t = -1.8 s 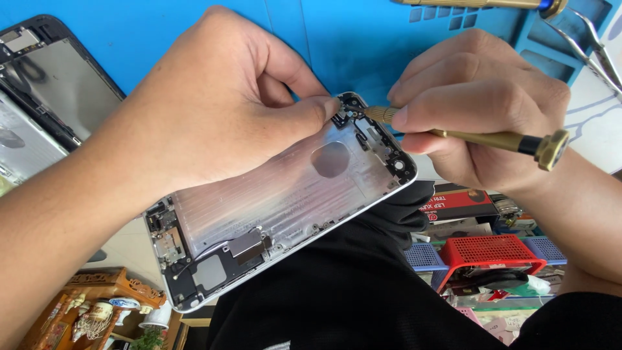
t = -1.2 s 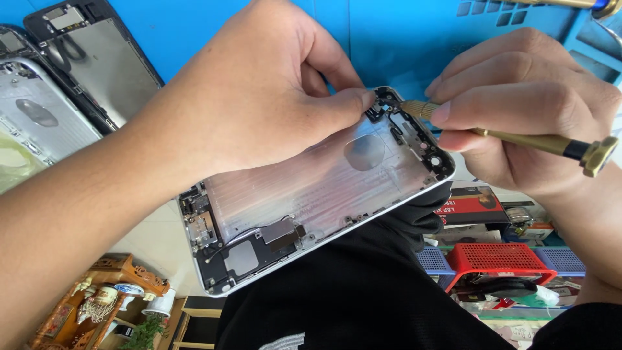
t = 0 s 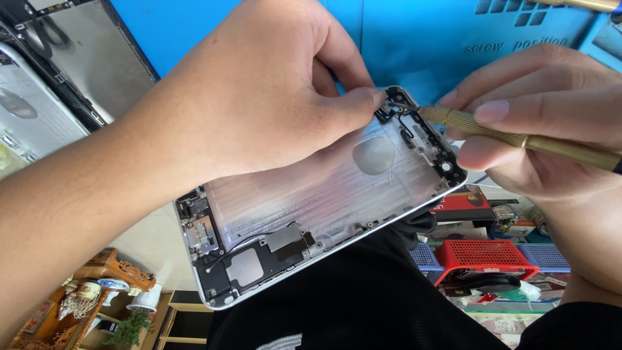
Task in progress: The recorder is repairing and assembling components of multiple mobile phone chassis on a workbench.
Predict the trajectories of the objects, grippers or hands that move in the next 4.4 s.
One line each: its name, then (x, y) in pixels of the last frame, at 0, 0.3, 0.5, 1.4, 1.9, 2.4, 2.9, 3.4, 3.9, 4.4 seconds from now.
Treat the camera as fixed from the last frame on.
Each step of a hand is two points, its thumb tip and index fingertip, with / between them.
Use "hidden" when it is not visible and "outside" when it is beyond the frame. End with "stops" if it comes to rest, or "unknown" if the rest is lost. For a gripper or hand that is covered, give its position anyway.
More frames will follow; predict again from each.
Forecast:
silver phone chassis: (323, 192) (319, 191) (317, 190) (319, 195) (321, 197) (319, 198) (318, 190) (317, 185) (322, 174) (322, 173)
gold precision screwdriver: (520, 140) (491, 157) (487, 156) (489, 158) (493, 159) (480, 170) (454, 171) (442, 147) (421, 154) (427, 138)
left hand: (371, 106)/(359, 100) (360, 108)/(354, 106) (358, 109)/(352, 107) (361, 114)/(348, 107) (365, 114)/(349, 104) (363, 114)/(353, 104) (360, 111)/(352, 111) (360, 104)/(349, 124) (365, 95)/(338, 114) (366, 96)/(341, 116)
right hand: (451, 151)/(489, 101) (435, 170)/(478, 124) (423, 172)/(473, 126) (426, 168)/(469, 127) (419, 173)/(474, 131) (440, 181)/(466, 150) (436, 172)/(436, 142) (438, 184)/(451, 171) (435, 193)/(431, 167) (455, 175)/(435, 153)

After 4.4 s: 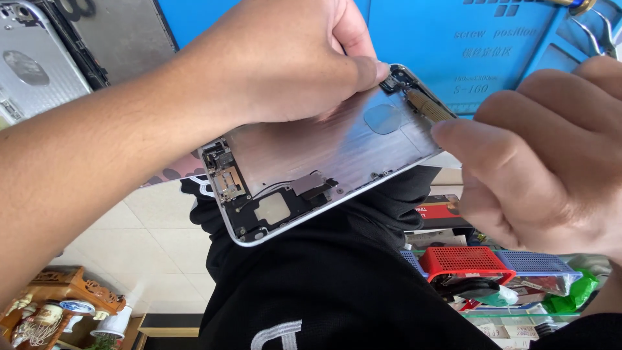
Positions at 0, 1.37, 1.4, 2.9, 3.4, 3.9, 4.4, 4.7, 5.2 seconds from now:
silver phone chassis: (335, 151) (333, 136) (334, 136) (339, 116) (343, 115) (333, 124) (343, 156) (367, 168) (382, 175)
gold precision screwdriver: (437, 114) (441, 123) (441, 121) (436, 120) (448, 114) (555, 104) (549, 25) outside outside
left hand: (381, 73)/(355, 94) (374, 72)/(351, 96) (373, 72)/(351, 97) (373, 55)/(351, 78) (377, 54)/(359, 77) (377, 64)/(358, 81) (405, 83)/(404, 78) (409, 86)/(426, 79) (373, 112)/(406, 90)
right hand: (463, 149)/(446, 126) (454, 144)/(457, 116) (453, 144)/(456, 114) (428, 138)/(460, 127) (447, 132)/(468, 119) (565, 123)/(575, 99) (564, 180)/(562, 10) (558, 234)/outside (588, 315)/outside

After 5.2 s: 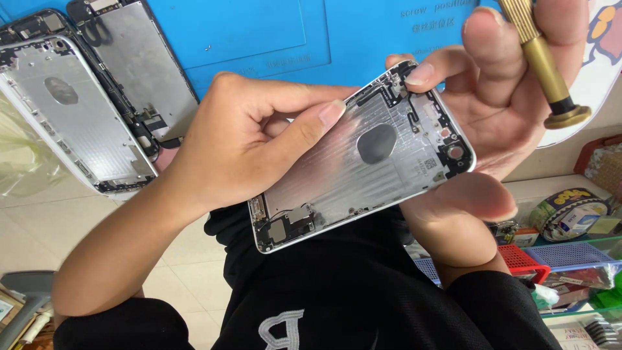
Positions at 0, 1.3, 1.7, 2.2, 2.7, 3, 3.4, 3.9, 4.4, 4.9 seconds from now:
silver phone chassis: (350, 163) (271, 204) (266, 197) (277, 160) (318, 67) (322, 62) (333, 57) stops
gold precision screwdriver: (531, 37) (333, 43) (256, 61) outside (471, 0) (465, 10) (446, 63) (440, 52) stops
left hand: (330, 112)/(354, 93) (255, 169)/(261, 154) (247, 161)/(254, 149) (254, 119)/(255, 109) (292, 22)/(286, 2) (300, 19)/outside (349, 88)/(340, 35) (353, 91)/(350, 66) (357, 93)/(337, 79) (360, 91)/(337, 77)
right hand: (491, 229)/(561, 11) (380, 46)/(352, 41) (274, 68)/(259, 56) (454, 16)/(413, 6) (539, 21)/outside (530, 28)/(483, 7) (521, 53)/(463, 50) (505, 39)/(444, 39) (502, 44)/(444, 45) (501, 46)/(444, 45)

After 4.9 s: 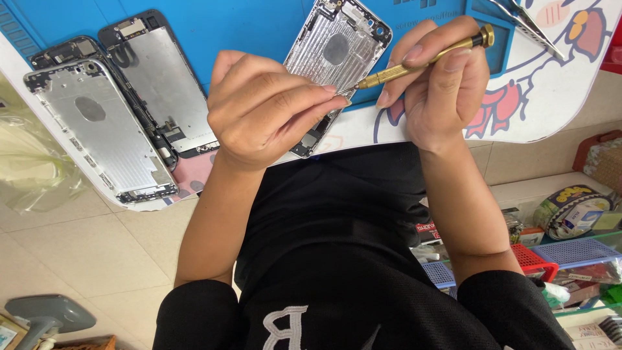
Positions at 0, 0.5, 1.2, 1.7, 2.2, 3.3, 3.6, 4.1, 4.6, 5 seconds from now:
silver phone chassis: (326, 70) (326, 70) (326, 70) (325, 84) (329, 84) (331, 80) (332, 80) (327, 79) (330, 80) (333, 79)
gold precision screwdriver: (415, 66) (414, 66) (430, 58) (422, 37) (432, 39) (435, 39) (435, 39) stops
left hand: (349, 101)/(327, 90) (348, 98)/(327, 90) (320, 92)/(304, 64) (317, 82)/(298, 51) (302, 65)/(316, 35) (308, 36)/(309, 32) (319, 30)/(320, 24) (317, 32)/(295, 30) (315, 30)/(310, 26) (282, 48)/(292, 33)
right hand: (465, 56)/(420, 57) (462, 57)/(419, 61) (483, 49)/(437, 51) (441, 54)/(425, 33) (447, 50)/(426, 35) (444, 49)/(418, 39) (442, 51)/(420, 39) (442, 52)/(424, 39) (437, 57)/(424, 41) (437, 56)/(425, 40)

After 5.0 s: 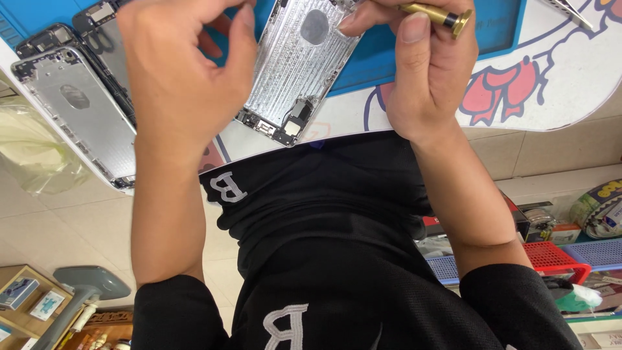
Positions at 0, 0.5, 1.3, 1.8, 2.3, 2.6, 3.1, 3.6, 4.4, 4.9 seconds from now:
silver phone chassis: (299, 56) (304, 65) (362, 165) (355, 190) (342, 244) (338, 259) (333, 263) (321, 269) (305, 259) (311, 259)
gold precision screwdriver: (413, 8) (408, 1) (522, 52) (523, 73) (500, 150) (488, 177) (466, 193) (438, 207) (432, 220) (454, 215)
left hand: (244, 22)/(251, 3) (325, 116)/(255, 6) (353, 230)/(354, 111) (334, 190)/(329, 137) (329, 198)/(339, 189) (330, 213)/(339, 207) (332, 217)/(339, 213) (328, 211)/(330, 193) (312, 197)/(321, 179) (318, 199)/(327, 176)
right hand: (417, 23)/(404, 4) (422, 23)/outside (517, 124)/(481, 71) (445, 106)/(431, 79) (494, 201)/(466, 149) (497, 244)/(467, 188) (499, 281)/(477, 227) (484, 297)/(463, 238) (549, 312)/(460, 244) (530, 322)/(470, 249)

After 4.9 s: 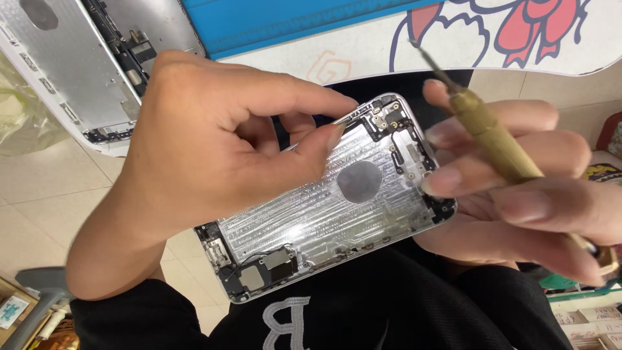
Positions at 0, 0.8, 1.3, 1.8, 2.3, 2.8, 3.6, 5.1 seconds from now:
silver phone chassis: (323, 201) (325, 226) (317, 232) (320, 226) (329, 224) (330, 236) (335, 251) (334, 259)
gold precision screwdriver: (501, 148) (521, 186) (495, 222) (477, 200) (464, 184) (470, 193) (464, 233) (469, 265)
left hand: (330, 133)/(341, 101) (335, 152)/(355, 122) (322, 165)/(354, 131) (327, 155)/(352, 126) (331, 147)/(355, 117) (337, 153)/(358, 127) (345, 168)/(363, 151) (336, 203)/(361, 174)
right hand: (603, 273)/(529, 183) (447, 305)/(514, 257) (504, 314)/(488, 289) unknown

